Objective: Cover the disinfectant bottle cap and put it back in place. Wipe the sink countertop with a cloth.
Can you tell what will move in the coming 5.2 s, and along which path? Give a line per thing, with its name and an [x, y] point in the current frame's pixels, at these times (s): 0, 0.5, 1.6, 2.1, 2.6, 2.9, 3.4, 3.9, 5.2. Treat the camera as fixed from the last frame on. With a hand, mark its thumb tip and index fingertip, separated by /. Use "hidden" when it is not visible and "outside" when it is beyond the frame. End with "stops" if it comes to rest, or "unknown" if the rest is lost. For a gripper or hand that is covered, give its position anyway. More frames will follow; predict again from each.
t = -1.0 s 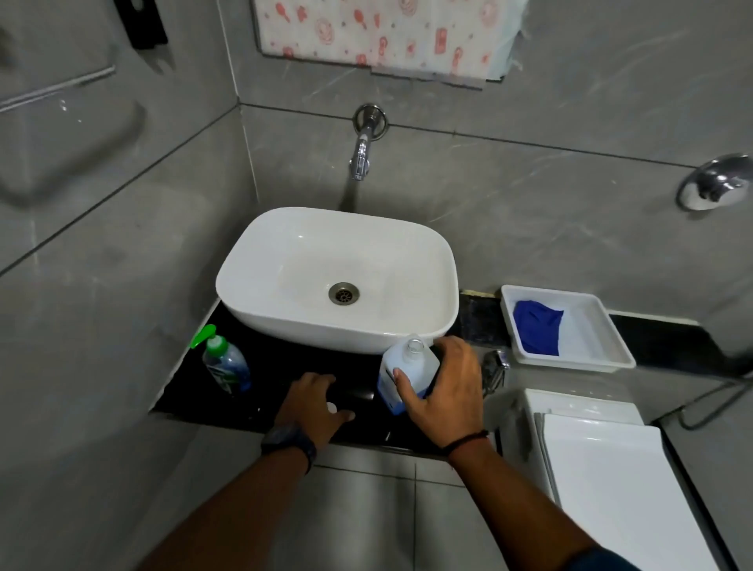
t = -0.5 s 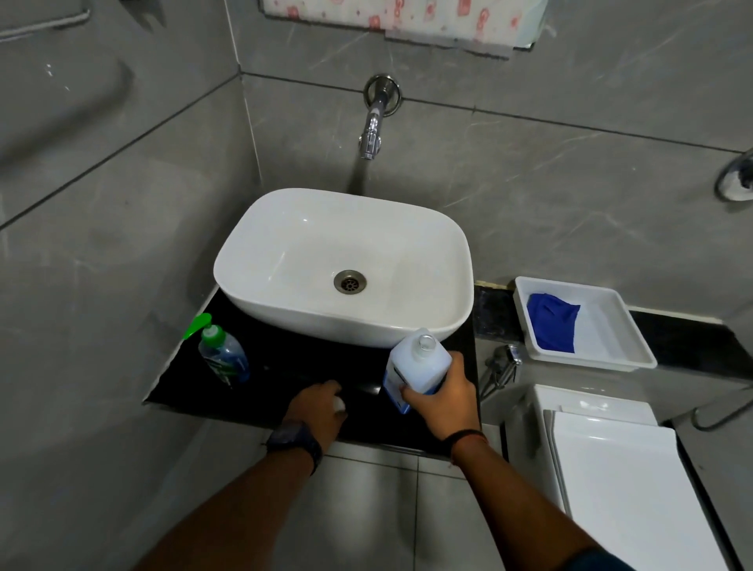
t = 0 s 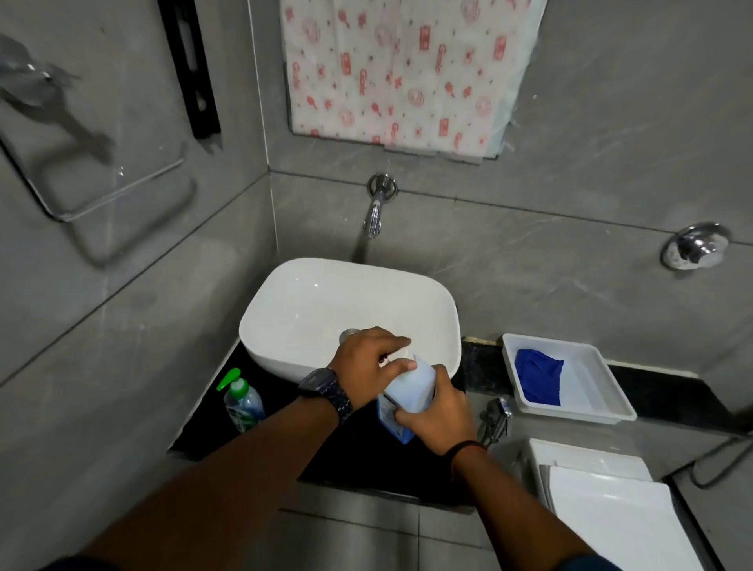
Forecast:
disinfectant bottle with blue liquid: [407, 394] [411, 376] [407, 385] [437, 328] [564, 322] [603, 344] [594, 350] stops
white bottle cap: [401, 356] [411, 344] [409, 342] [446, 276] [592, 292] [622, 320] [610, 331] stops
blue cloth: [539, 376] [539, 376] [539, 376] [539, 376] [539, 376] [539, 376] [539, 376] [541, 371] [434, 422]
left hand: [413, 360]/[408, 340] [417, 354]/[436, 328] [413, 359]/[416, 339] [436, 356]/[427, 319] [555, 351]/[536, 306] [548, 363]/[528, 328] [530, 373]/[519, 337] [533, 369]/[521, 339] [362, 449]/[351, 413]
right hand: [393, 413]/[421, 378] [396, 389]/[424, 350] [404, 403]/[418, 359] [436, 343]/[450, 297] [562, 317]/[593, 310] [593, 338]/[623, 334] [582, 348]/[614, 347] [541, 369]/[552, 379] [415, 435]/[428, 422]

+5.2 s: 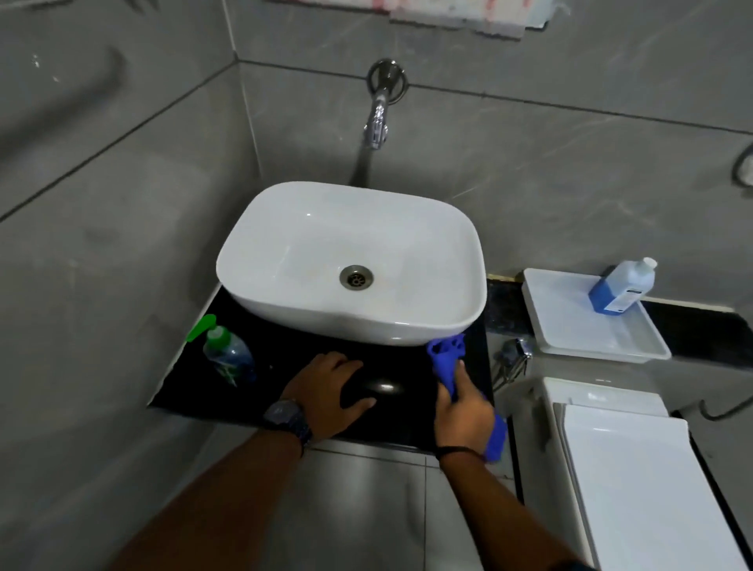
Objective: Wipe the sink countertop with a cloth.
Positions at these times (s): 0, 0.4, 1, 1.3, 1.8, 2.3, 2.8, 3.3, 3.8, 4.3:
blue cloth: [454, 374] [399, 404] [375, 388] [417, 398] [417, 399] [405, 402] [392, 404] [391, 401] [385, 401] [405, 408]
left hand: [369, 405]/[355, 365] [326, 422]/[307, 366] [331, 423]/[307, 363] [333, 422]/[308, 363] [334, 425]/[308, 364] [339, 429]/[311, 365] stops
right hand: [431, 387]/[445, 372] [354, 412]/[375, 373] [347, 395]/[364, 358] [380, 383]/[407, 357] [382, 394]/[403, 362] [373, 406]/[388, 368] [364, 408]/[380, 370] [358, 405]/[375, 366] [355, 406]/[371, 367] [367, 432]/[377, 389]

